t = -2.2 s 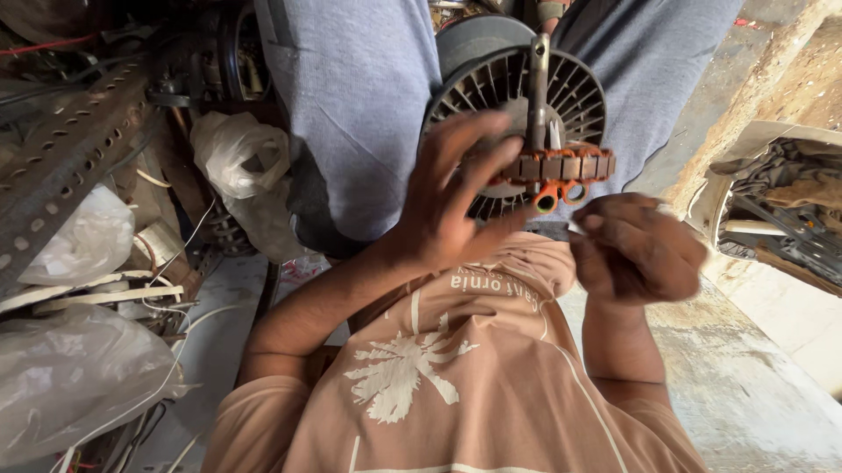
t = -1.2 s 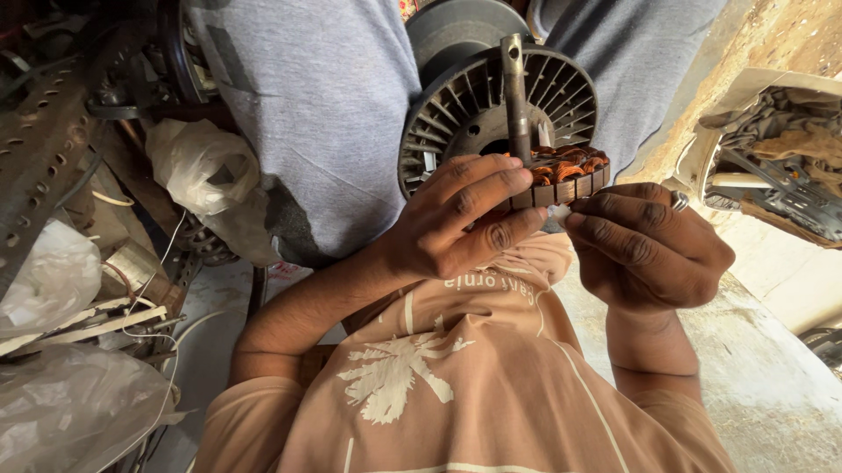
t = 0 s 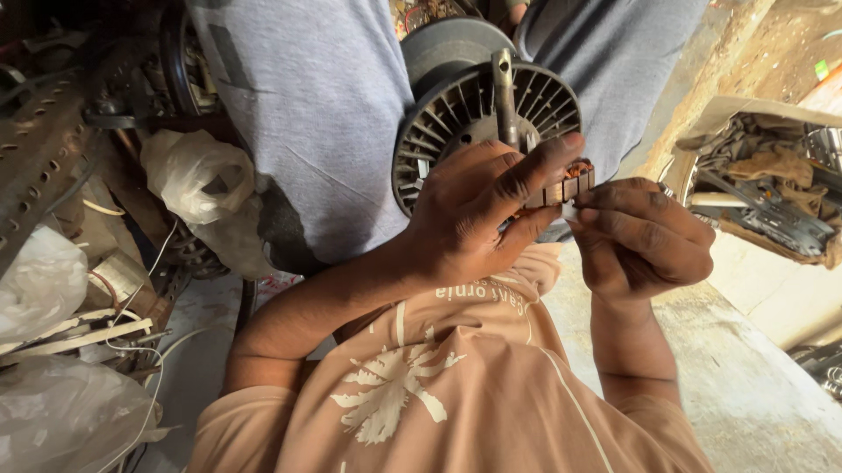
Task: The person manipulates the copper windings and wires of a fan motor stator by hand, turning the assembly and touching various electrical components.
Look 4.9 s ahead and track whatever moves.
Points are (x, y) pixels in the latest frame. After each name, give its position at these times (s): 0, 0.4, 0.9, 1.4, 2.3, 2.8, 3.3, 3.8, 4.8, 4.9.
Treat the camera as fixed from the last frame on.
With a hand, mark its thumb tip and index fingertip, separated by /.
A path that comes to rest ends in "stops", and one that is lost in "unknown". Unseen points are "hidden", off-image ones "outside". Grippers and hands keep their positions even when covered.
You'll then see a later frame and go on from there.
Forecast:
fan motor stator with copper windings and shaft: (524, 184) (521, 175) (520, 173) (526, 186) (527, 182) (521, 189) (515, 191) (515, 168) (524, 158) (524, 158)
small white insulation piece: (568, 210) (551, 208) (549, 209) (549, 209) (547, 205) (540, 212) hidden hidden hidden hidden
left hand: (562, 208)/(574, 133) (551, 196)/(584, 144) (539, 199)/(577, 147) (528, 212)/(549, 130) (540, 206)/(536, 156) (530, 205)/(546, 166) (515, 225)/(509, 149) (540, 192)/(491, 188) (438, 220)/(438, 210) (445, 214)/(445, 207)
right hand: (575, 205)/(591, 209) (564, 205)/(572, 204) (555, 202)/(564, 207) (552, 205)/(569, 208) (561, 196)/(560, 201) (556, 213)/(543, 208) (540, 211)/(577, 199) (551, 193)/(589, 180) (581, 253)/(597, 238) (567, 255)/(581, 242)

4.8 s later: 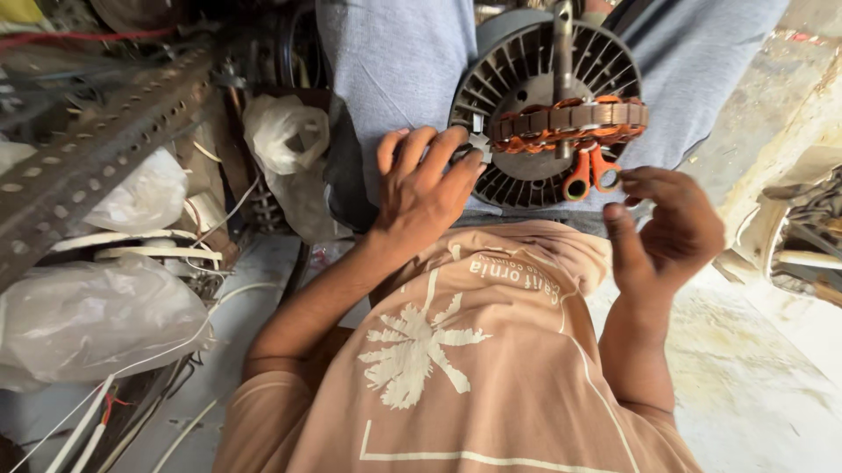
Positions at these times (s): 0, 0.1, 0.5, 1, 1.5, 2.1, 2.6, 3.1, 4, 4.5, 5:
fan motor stator with copper windings and shaft: (568, 125) (568, 125) (568, 125) (568, 125) (556, 144) (552, 142) (551, 140) (549, 137) (532, 109) (534, 116) (535, 124)
small white insulation piece: hidden hidden (492, 157) (535, 150) (588, 141) (570, 146) (560, 134) (558, 132) (544, 146) (553, 133) (552, 146)
left hand: (475, 168)/(475, 155) (481, 163)/(482, 152) (489, 164)/(485, 153) (519, 235)/(517, 213) (533, 155)/(544, 131) (545, 167)/(551, 144) (546, 163)/(557, 147) (546, 165)/(555, 149) (527, 131)/(529, 33) (554, 142)/(520, 63) (550, 156)/(522, 146)
right hand: (608, 201)/(627, 192) (595, 208)/(611, 199) (553, 212)/(568, 203) (530, 242)/(546, 237) (596, 128)/(608, 141) (579, 138)/(584, 143) (563, 126)/(572, 123) (563, 126)/(565, 121) (570, 140)/(564, 129) (557, 121)/(602, 122) (553, 145)/(573, 144)

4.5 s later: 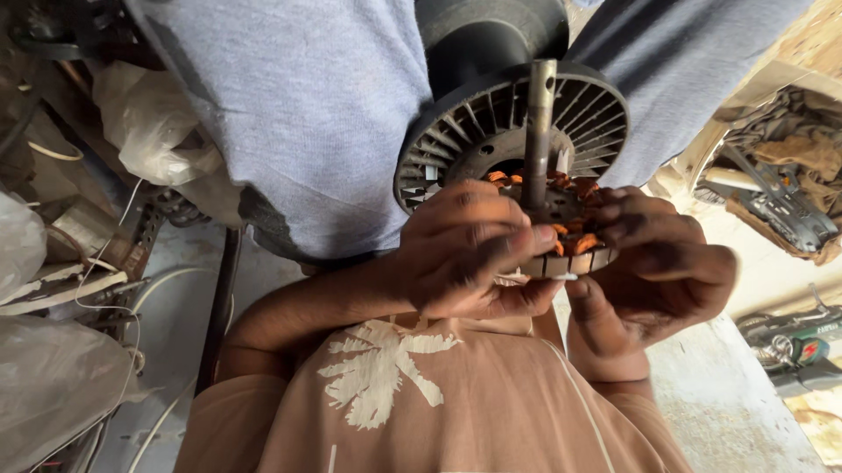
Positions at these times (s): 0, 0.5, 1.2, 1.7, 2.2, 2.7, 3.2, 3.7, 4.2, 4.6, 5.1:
fan motor stator with copper windings and shaft: (539, 229) (536, 216) (539, 217) (570, 277) (570, 277) (570, 277) (550, 253) (549, 258) (547, 257) (548, 252) (544, 246)
small white insulation piece: (566, 277) (561, 279) (568, 246) hidden hidden hidden hidden hidden hidden hidden hidden
small white insulation piece: hidden hidden hidden hidden hidden (491, 321) (599, 287) (586, 288) (568, 287) (566, 286) (561, 284)
left hand: (565, 279)/(540, 227) (558, 301)/(522, 276) (565, 273)/(516, 270) (429, 237)/(426, 228) (447, 224)/(446, 218) (481, 321)/(485, 304) (530, 260)/(559, 232) (538, 293)/(555, 240) (542, 281)/(545, 256) (539, 273)/(548, 250) (539, 268)/(542, 237)
right hand: (578, 283)/(630, 265) (564, 291)/(587, 275) (578, 271)/(613, 260) (635, 375)/(681, 283) (590, 306)/(602, 300) (496, 327)/(509, 332) (610, 287)/(627, 299) (597, 294)/(604, 298) (583, 281)/(590, 287) (579, 276)/(578, 282) (573, 278)/(565, 285)

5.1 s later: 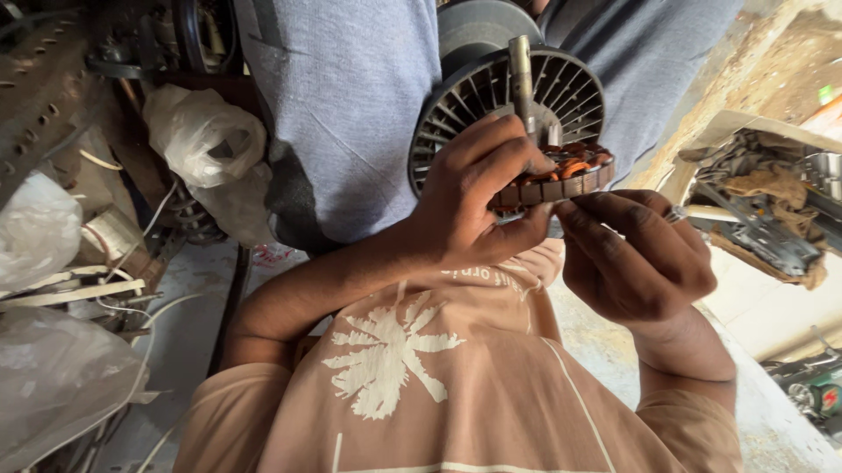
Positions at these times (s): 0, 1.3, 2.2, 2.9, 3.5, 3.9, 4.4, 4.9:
fan motor stator with copper windings and shaft: (542, 179) (524, 156) (547, 155) (547, 155) (547, 155) (547, 155) (547, 155) (530, 163)
small white insulation piece: (560, 202) (547, 174) hidden hidden hidden hidden hidden hidden
small white insulation piece: hidden hidden hidden hidden hidden (495, 248) (528, 228) (573, 201)
left hand: (540, 202)/(540, 166) (549, 192)/(531, 155) (428, 167)/(424, 169) (440, 174)/(428, 165) (460, 180)/(446, 182) (483, 267)/(496, 265) (512, 263)/(502, 250) (537, 208)/(531, 157)
right hand: (571, 199)/(564, 197) (553, 187)/(606, 170) (626, 257)/(657, 227) (567, 252)/(577, 245) (557, 250)/(566, 245) (504, 246)/(504, 230) (512, 261)/(556, 279) (582, 193)/(590, 205)

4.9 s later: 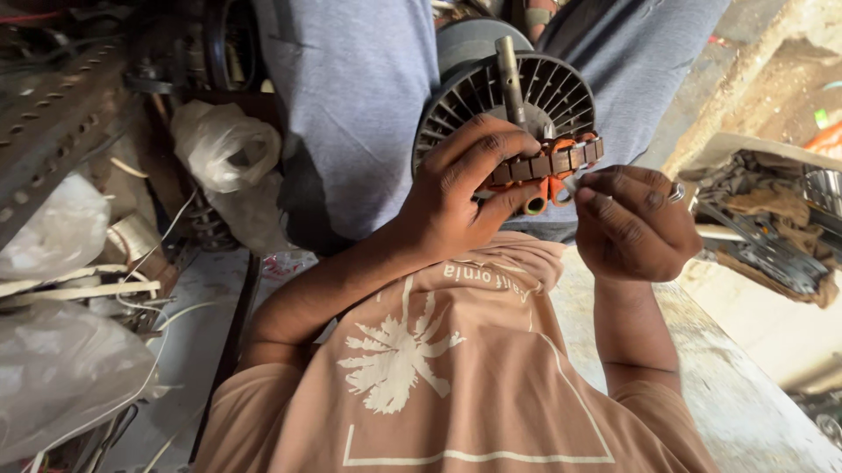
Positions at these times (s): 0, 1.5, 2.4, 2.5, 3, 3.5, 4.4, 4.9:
fan motor stator with copper windings and shaft: (531, 163) (526, 204) (541, 191) (540, 191) (535, 188) (537, 183) (544, 186) (544, 186)
small white insulation piece: (571, 187) (584, 243) (589, 225) (580, 228) (573, 225) (574, 216) stops
left hand: (538, 196)/(530, 145) (548, 233)/(562, 207) (565, 229)/(570, 190) (565, 227)/(570, 185) (551, 214)/(563, 185) (550, 215)/(556, 196) (568, 221)/(565, 189) (562, 215)/(570, 185)
right hand: (579, 179)/(587, 190) (599, 238)/(605, 251) (601, 216)/(609, 233) (592, 216)/(602, 232) (582, 215)/(593, 224) (578, 213)/(588, 224) (588, 217)/(604, 225) (579, 213)/(587, 219)

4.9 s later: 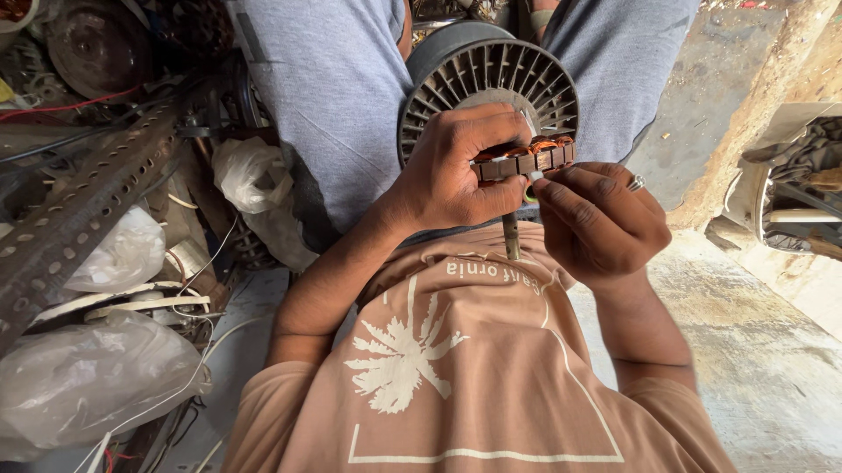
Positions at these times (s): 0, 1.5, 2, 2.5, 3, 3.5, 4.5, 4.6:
fan motor stator with copper windings and shaft: (518, 160) (516, 154) (513, 157) (512, 162) (515, 158) (518, 158) (515, 141) (515, 137)
left hand: (519, 178)/(522, 149) (515, 172)/(514, 145) (512, 175)/(521, 146) (512, 180)/(510, 156) (530, 186)/(523, 136) (533, 196)/(521, 148) (530, 175)/(525, 154) (530, 172)/(524, 150)
right hand: (539, 175)/(543, 179) (546, 171)/(553, 173) (544, 169)/(547, 175) (533, 168)/(536, 169) (541, 184)/(563, 175) (541, 186)/(553, 179) (546, 180)/(565, 187) (546, 180)/(568, 187)

